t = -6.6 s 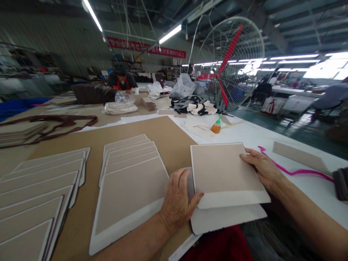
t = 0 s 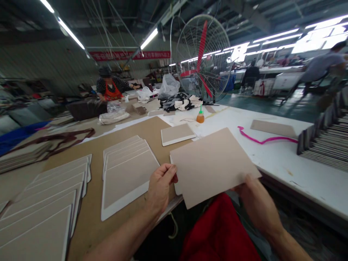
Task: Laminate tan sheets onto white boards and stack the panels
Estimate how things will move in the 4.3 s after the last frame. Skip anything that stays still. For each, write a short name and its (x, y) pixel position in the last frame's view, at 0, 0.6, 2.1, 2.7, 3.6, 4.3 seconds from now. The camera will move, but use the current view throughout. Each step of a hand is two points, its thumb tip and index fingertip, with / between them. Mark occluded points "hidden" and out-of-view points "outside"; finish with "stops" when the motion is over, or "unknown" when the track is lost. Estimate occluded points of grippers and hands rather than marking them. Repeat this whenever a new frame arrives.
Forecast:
white board: (175, 174) (175, 174) (175, 174) (175, 174) (175, 174) (185, 170)
tan sheet: (213, 165) (209, 184) (196, 164) (194, 166) stops
left hand: (178, 166)/(177, 173) (176, 175)/(172, 171) (173, 165)/(172, 166) (173, 163)/(174, 166) (174, 166)/(174, 164) (174, 168)/(179, 165)
right hand: (244, 173)/(233, 173) (229, 171)/(226, 164) (210, 151)/(210, 149) (210, 151)/(209, 150) (210, 154)/(209, 154) (206, 189)/(206, 165)

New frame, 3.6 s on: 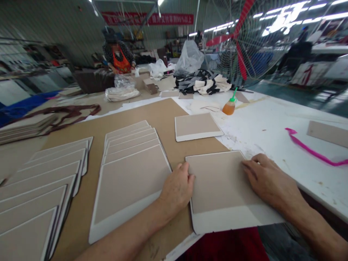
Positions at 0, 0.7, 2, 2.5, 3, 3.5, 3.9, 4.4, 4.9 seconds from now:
white board: (226, 194) (226, 213) (194, 127) (194, 128) (192, 130) (191, 130) (192, 128) (206, 111) (191, 142)
tan sheet: (222, 181) (220, 186) (195, 123) (194, 124) (193, 126) (192, 127) (193, 124) (205, 109) (190, 135)
left hand: (191, 176)/(190, 172) (191, 180)/(198, 175) (189, 180)/(191, 170) (190, 181)/(192, 170) (192, 181)/(192, 170) (193, 182)/(193, 175) (193, 182)/(193, 180) (193, 182)/(193, 181) (194, 188)/(197, 178)
right hand: (246, 168)/(242, 165) (237, 223)/(239, 183) (206, 135)/(204, 129) (206, 138)/(204, 132) (195, 141)/(194, 131) (188, 143)/(192, 138) (191, 142)/(188, 137) (202, 116)/(203, 111) (213, 158)/(202, 140)

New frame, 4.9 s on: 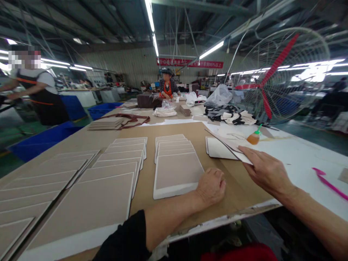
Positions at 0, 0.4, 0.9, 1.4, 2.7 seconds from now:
white board: (231, 147) (217, 179) (188, 188) stops
tan sheet: (229, 144) (213, 172) (188, 182) (191, 181) (191, 181)
white board: (220, 149) (220, 149) (220, 149) (220, 149) (240, 130)
left hand: (225, 184)/(226, 178) (174, 181)/(182, 181) (158, 188)/(153, 179) (164, 190)/(152, 178) (205, 154)/(205, 151)
right hand: (244, 161)/(238, 148) (223, 192)/(208, 177) (173, 203)/(168, 190) (180, 208)/(180, 185) (257, 143)/(261, 141)

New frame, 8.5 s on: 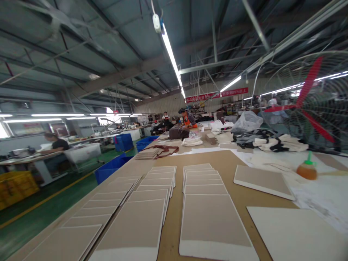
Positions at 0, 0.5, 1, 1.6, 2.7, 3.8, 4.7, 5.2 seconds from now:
tan sheet: hidden hidden outside outside (309, 240) (303, 239) (302, 249) (310, 255)

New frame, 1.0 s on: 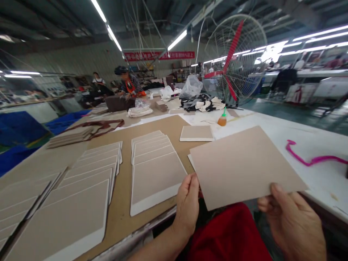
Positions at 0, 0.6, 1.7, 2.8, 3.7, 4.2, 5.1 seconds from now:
tan sheet: (242, 167) (226, 199) (216, 163) (214, 163) (213, 168) (216, 169) (211, 165)
left hand: (197, 175)/(202, 176) (192, 186)/(191, 197) (197, 164)/(196, 166) (195, 165)/(194, 166) unknown

